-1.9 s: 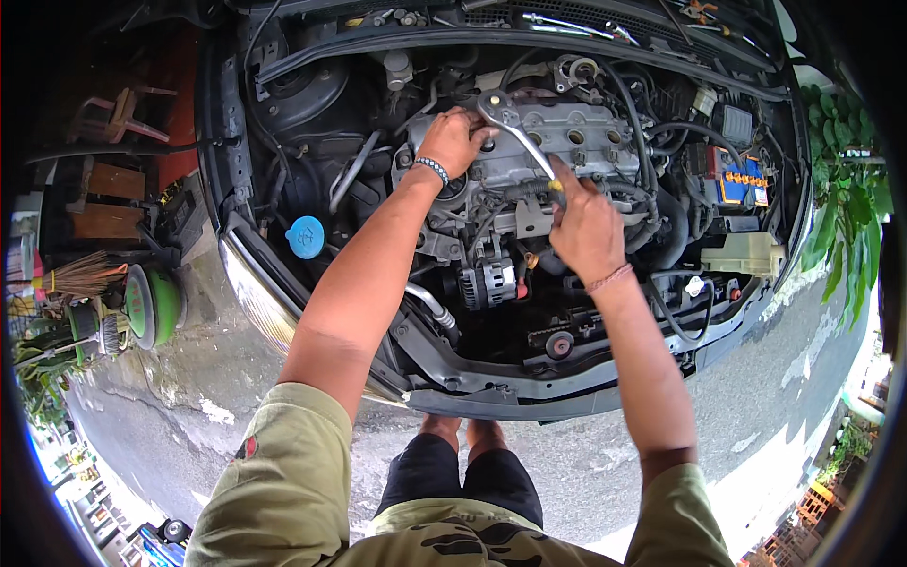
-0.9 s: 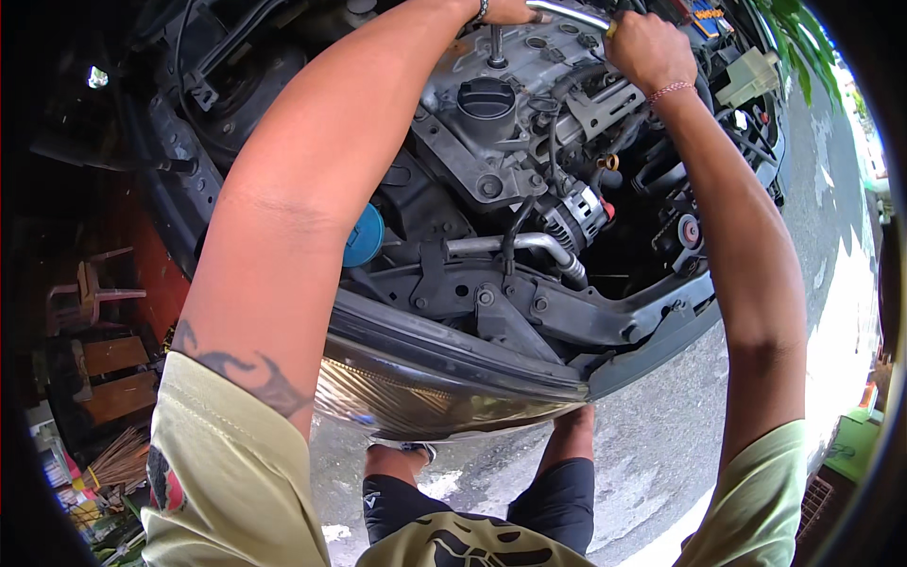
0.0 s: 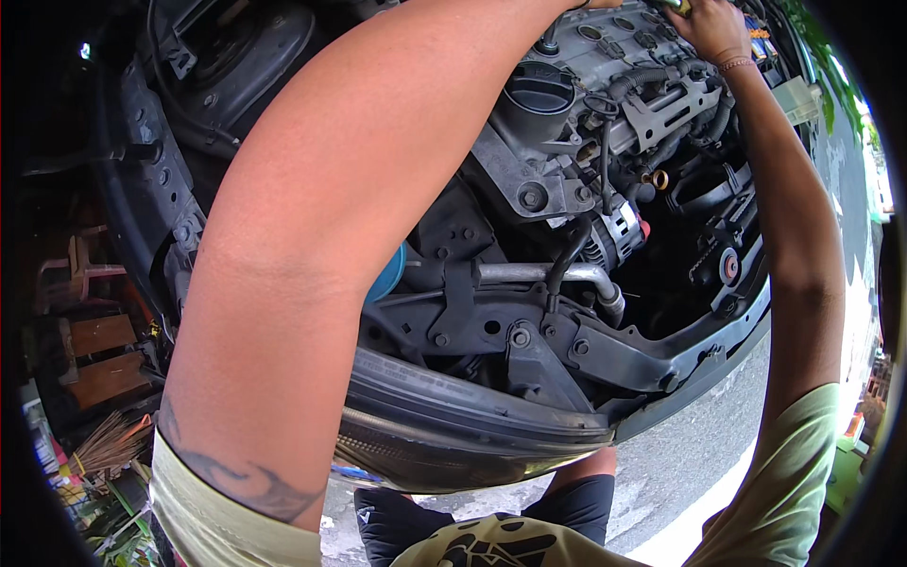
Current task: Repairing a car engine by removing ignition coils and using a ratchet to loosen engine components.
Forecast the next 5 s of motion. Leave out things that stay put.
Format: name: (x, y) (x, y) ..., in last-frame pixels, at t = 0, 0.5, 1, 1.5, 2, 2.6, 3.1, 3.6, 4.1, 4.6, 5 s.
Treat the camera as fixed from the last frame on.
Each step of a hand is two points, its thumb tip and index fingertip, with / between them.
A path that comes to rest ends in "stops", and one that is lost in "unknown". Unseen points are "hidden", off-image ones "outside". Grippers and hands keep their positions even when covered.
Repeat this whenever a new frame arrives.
ratchet wrench with yellow-black grip and socket extension: (672, 4) (601, 60) (649, 25) (624, 78) (548, 6) (571, 0) (640, 88) (579, 7) (619, 86) (652, 84) (658, 65)
left hand: outside (538, 7)/outside (580, 12)/outside (567, 19)/outside (540, 50)/(531, 46) (562, 34)/(552, 38) (554, 40)/(543, 43) (565, 38)/(553, 31) (548, 38)/(541, 39) (554, 47)/(543, 43) (553, 41)/(544, 35)
right hand: (676, 8)/(692, 14) (628, 92)/(634, 67) (662, 40)/(652, 13) (641, 112)/(641, 62) (514, 1)/outside (555, 11)/outside (528, 0)/outside (584, 22)/outside (550, 17)/outside (561, 17)/(554, 11) (570, 21)/outside

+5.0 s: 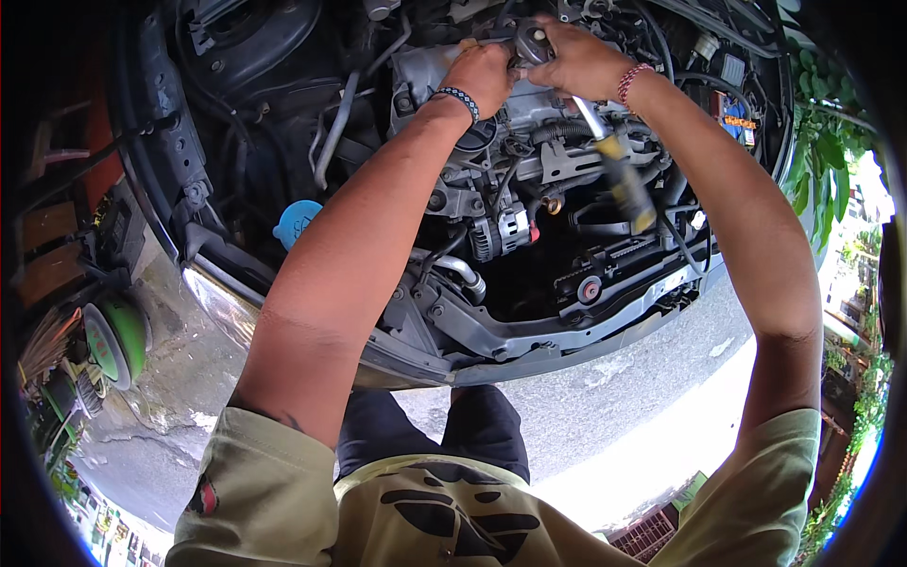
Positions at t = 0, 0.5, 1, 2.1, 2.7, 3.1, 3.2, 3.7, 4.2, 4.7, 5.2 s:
ratchet wrench with yellow-black grip and socket extension: (597, 126) (528, 133) (548, 47) (548, 137) (532, 44) (548, 133) (558, 133) (539, 139) (534, 48) (587, 127) (564, 132)
left hand: (520, 73)/(516, 63) (518, 75)/(518, 66) (527, 73)/(521, 62) (517, 70)/(515, 63) (521, 71)/(515, 63) (509, 70)/(503, 62) (511, 70)/(505, 64) (492, 72)/(500, 61) (519, 76)/(515, 68) stops
right hand: (533, 72)/(536, 40) (514, 71)/(521, 74) (568, 64)/(544, 34) (518, 77)/(519, 63) (571, 59)/(531, 21) (512, 48)/(516, 53) (537, 36)/(529, 52) (509, 52)/(521, 53) (564, 67)/(525, 21) (544, 75)/(542, 44) (511, 54)/(531, 54)

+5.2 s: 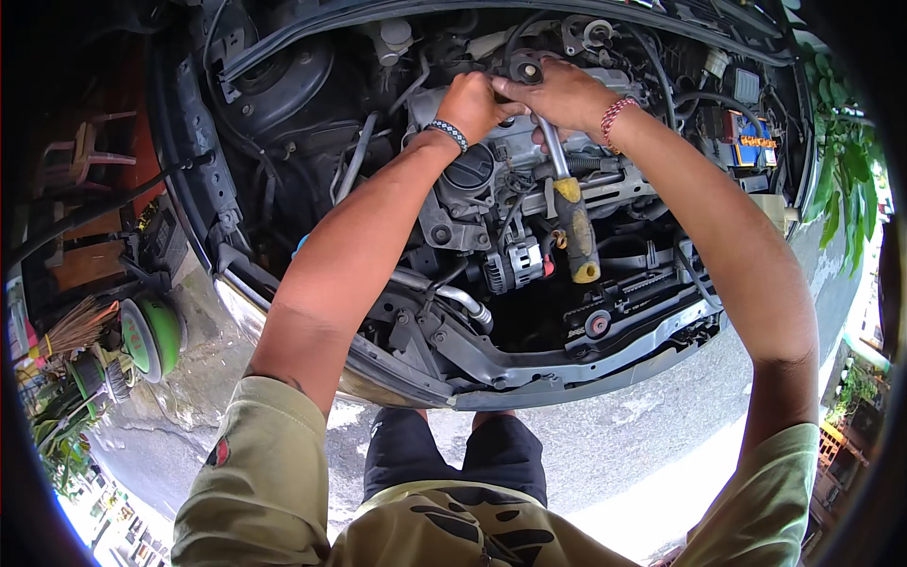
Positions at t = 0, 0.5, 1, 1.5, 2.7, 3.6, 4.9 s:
ratchet wrench with yellow-black grip and socket extension: (560, 164) (597, 155) (581, 156) (597, 153) (584, 147) (596, 150) (593, 150)
right hand: (498, 93)/(523, 90) (539, 71)/(533, 70) (525, 74)/(526, 75) (525, 77)/(528, 72) (537, 70)/(523, 75) (544, 73)/(532, 75) (544, 73)/(528, 73)

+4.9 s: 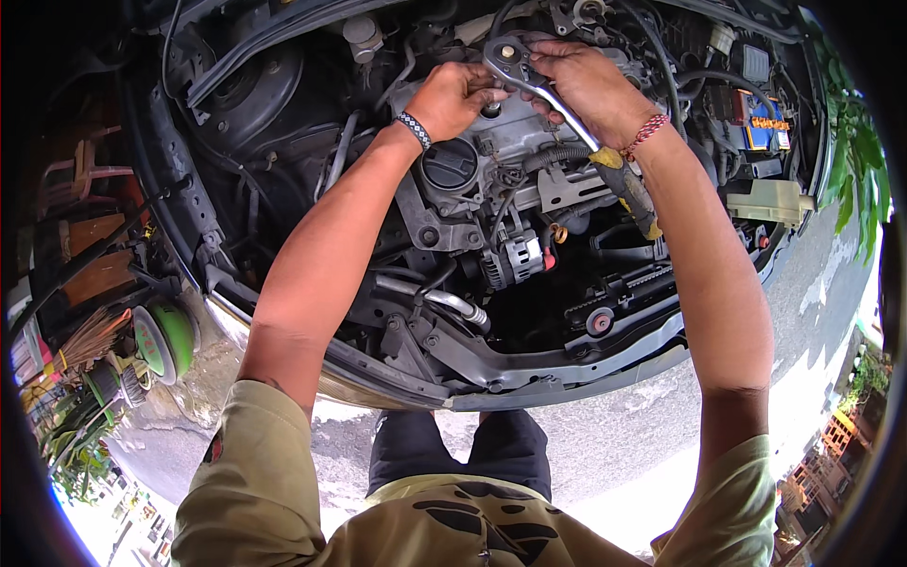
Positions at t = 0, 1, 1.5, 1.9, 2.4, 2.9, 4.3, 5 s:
ratchet wrench with yellow-black grip and socket extension: (590, 140) (587, 123) (542, 105) (546, 100) (588, 123) (585, 128) (530, 69) (594, 98)
left hand: (506, 102)/(501, 83) (504, 98)/(506, 96) (505, 114)/(509, 105) (502, 106)/(502, 98) (504, 102)/(503, 97) (496, 103)/(500, 96) (517, 105)/(500, 90) (490, 102)/(492, 91)
right hand: (529, 59)/(513, 61) (521, 69)/(516, 70) (523, 81)/(522, 79) (521, 71)/(518, 72) (531, 67)/(522, 73) (555, 77)/(522, 68) (498, 73)/(522, 51) (483, 88)/(504, 53)

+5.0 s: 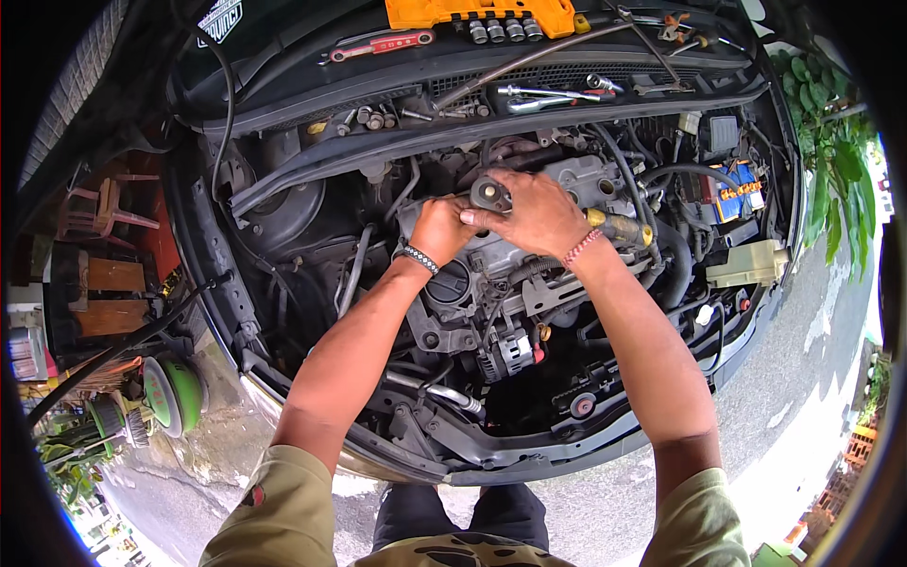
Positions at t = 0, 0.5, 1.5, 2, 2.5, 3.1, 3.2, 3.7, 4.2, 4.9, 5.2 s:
ratchet wrench with yellow-black grip and socket extension: (567, 213) (576, 229) (697, 250) (625, 204) (616, 176) (590, 256) (583, 257) (587, 262) (554, 257) (604, 238) (617, 253)
left hand: (481, 221)/(482, 211) (434, 208)/(445, 190) (432, 233)/(451, 206) (439, 217)/(455, 193) (441, 216)/(454, 190) (446, 210)/(455, 190) (446, 209)/(454, 190) (568, 158)/(562, 146) (546, 158)/(539, 157) (594, 136)/(584, 149) (607, 145)/(593, 157)
right hand: (473, 216)/(491, 178) (491, 222)/(509, 175) (676, 252)/(705, 234) (596, 224)/(624, 184) (584, 190)/(605, 187) (534, 188)/(565, 173) (530, 188)/(561, 175) (542, 191)/(582, 156) (556, 306)/(575, 263) (601, 274)/(610, 267) (602, 277)/(610, 287)

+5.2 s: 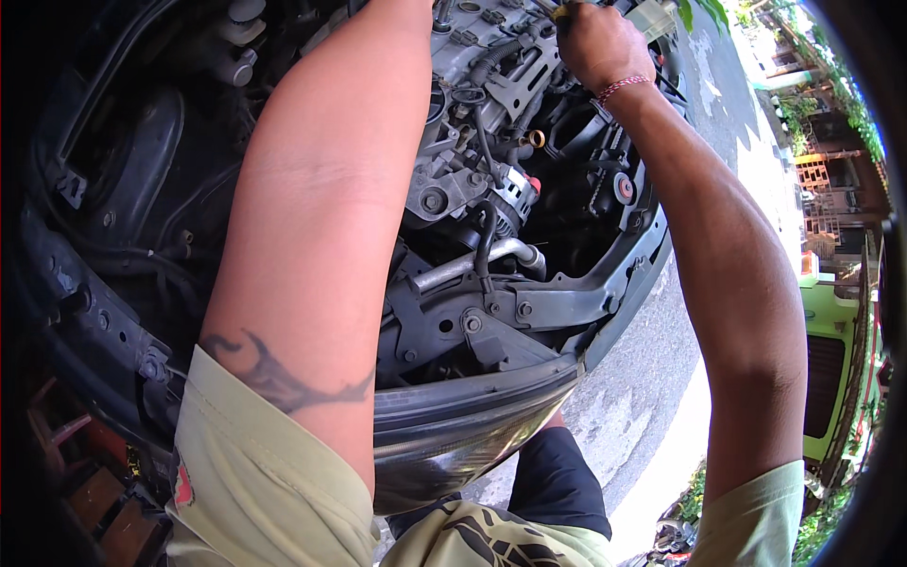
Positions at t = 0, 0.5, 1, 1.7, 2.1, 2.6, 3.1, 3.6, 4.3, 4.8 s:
ratchet wrench with yellow-black grip and socket extension: (557, 11) outside outside (514, 27) (539, 19) (494, 49) outside (468, 41) (515, 40) outside
left hand: outside outside outside outside/(434, 4) (443, 14)/(445, 10) (448, 11)/(458, 12) (480, 11)/(475, 8) (462, 22)/(457, 15) (445, 17)/(440, 12) (458, 12)/(450, 8)
right hand: (569, 21)/(577, 35) (577, 11)/outside (560, 9)/outside (573, 56)/(537, 22) (576, 36)/outside outside outside outside outside outside

